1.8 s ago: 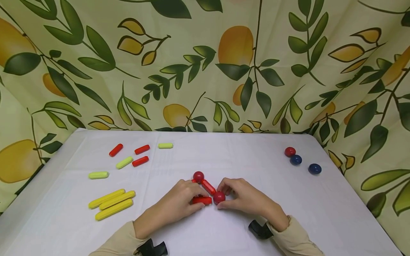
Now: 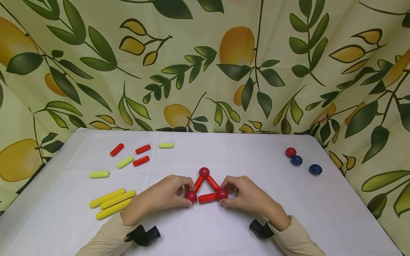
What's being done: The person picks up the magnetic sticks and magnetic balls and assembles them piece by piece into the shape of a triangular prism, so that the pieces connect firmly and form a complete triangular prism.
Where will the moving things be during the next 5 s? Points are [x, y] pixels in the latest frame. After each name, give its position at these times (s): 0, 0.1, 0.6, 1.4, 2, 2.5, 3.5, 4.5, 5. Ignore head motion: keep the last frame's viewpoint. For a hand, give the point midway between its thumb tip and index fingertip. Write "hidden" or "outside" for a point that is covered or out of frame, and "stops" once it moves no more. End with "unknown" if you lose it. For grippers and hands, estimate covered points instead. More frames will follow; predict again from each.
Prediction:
short red magnetic stick: [141, 161] [141, 161] [141, 161] [141, 161] [141, 161] [141, 161] [151, 168] [175, 176] [185, 181]
left hand: [195, 202] [195, 202] [196, 202] [186, 184] [161, 162] [151, 162] [154, 171] [177, 180] [188, 185]

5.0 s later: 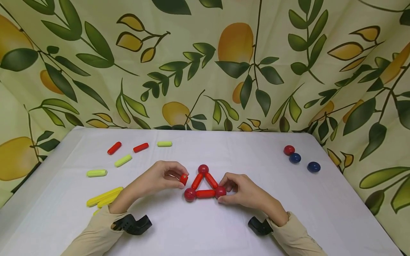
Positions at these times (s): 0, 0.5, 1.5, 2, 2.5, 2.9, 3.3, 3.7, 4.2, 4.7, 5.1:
short red magnetic stick: [183, 179] [188, 184] stops
short light green magnetic stick: [165, 144] [165, 144] [165, 144] [165, 144] [165, 144] [167, 143] [167, 149] [170, 154] [178, 155] [192, 158] [199, 160]
left hand: [186, 183] [192, 188] [184, 177] [177, 161] [174, 148] [172, 145] [171, 149] [172, 155] [181, 156] [195, 161] [203, 160]

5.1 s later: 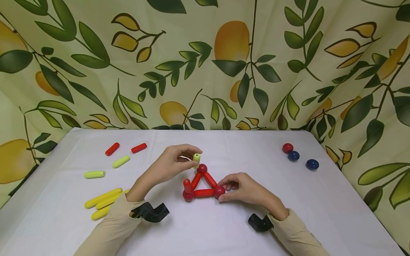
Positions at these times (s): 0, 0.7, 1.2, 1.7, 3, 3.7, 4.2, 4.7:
short light green magnetic stick: [197, 160] [215, 170] [224, 182] stops
left hand: [201, 160] [220, 170] [228, 182] [225, 184] [201, 173] [192, 194] [193, 198] [192, 198]
right hand: [220, 196] [220, 196] [223, 198] [222, 197] [221, 197] [222, 197] [222, 197] [229, 186]

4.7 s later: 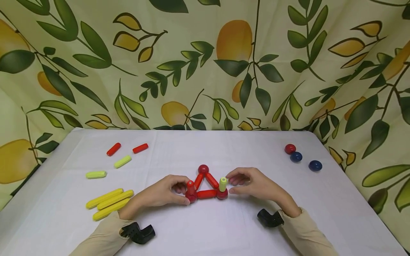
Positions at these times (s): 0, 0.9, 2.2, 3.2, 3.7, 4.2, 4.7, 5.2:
blue magnetic ball: [315, 166] [315, 166] [315, 166] [302, 158] [290, 153] [278, 153] [260, 157] [244, 159]
right hand: [231, 187] [267, 159] [306, 159] [301, 158] [290, 154] [278, 154] [263, 159] [245, 163]

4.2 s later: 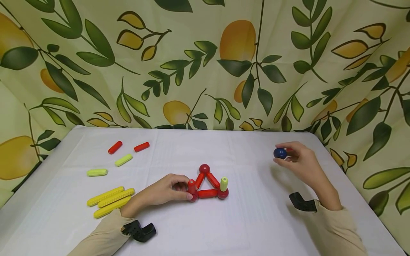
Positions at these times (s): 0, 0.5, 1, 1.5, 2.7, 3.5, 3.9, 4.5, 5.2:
blue magnetic ball: [280, 154] [263, 157] [248, 159] [232, 158] [203, 165] [192, 177] stops
right hand: [279, 155] [265, 160] [247, 163] [230, 162] [201, 170] [190, 183] [189, 185] [189, 186] [208, 165]

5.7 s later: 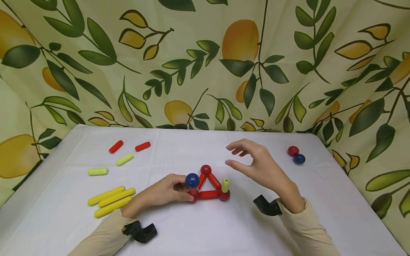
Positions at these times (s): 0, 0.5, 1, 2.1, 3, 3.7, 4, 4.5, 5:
short red magnetic stick: [209, 195] [209, 195] [209, 195] [209, 195] [209, 195] [209, 195] [208, 194] [208, 191] [206, 186]
short red magnetic stick: [193, 191] [193, 191] [193, 191] [193, 191] [193, 191] [193, 191] [193, 191] [193, 187] [191, 180]
short light green magnetic stick: [226, 186] [226, 186] [226, 186] [226, 186] [226, 186] [226, 186] [225, 185] [225, 183] [223, 178]
blue magnetic ball: [192, 181] [192, 181] [192, 181] [192, 181] [192, 181] [192, 181] [192, 180] [192, 176] [190, 169]
blue magnetic ball: [299, 159] [299, 159] hidden [299, 157] [289, 159] [277, 152] [272, 152] [259, 152] [240, 155]
left hand: [196, 198] [196, 198] [195, 198] [195, 198] [196, 198] [195, 198] [196, 198] [195, 194] [194, 186]
right hand: [230, 158] [255, 148] [272, 144] [294, 155] [288, 161] [276, 154] [270, 154] [259, 154] [240, 158]

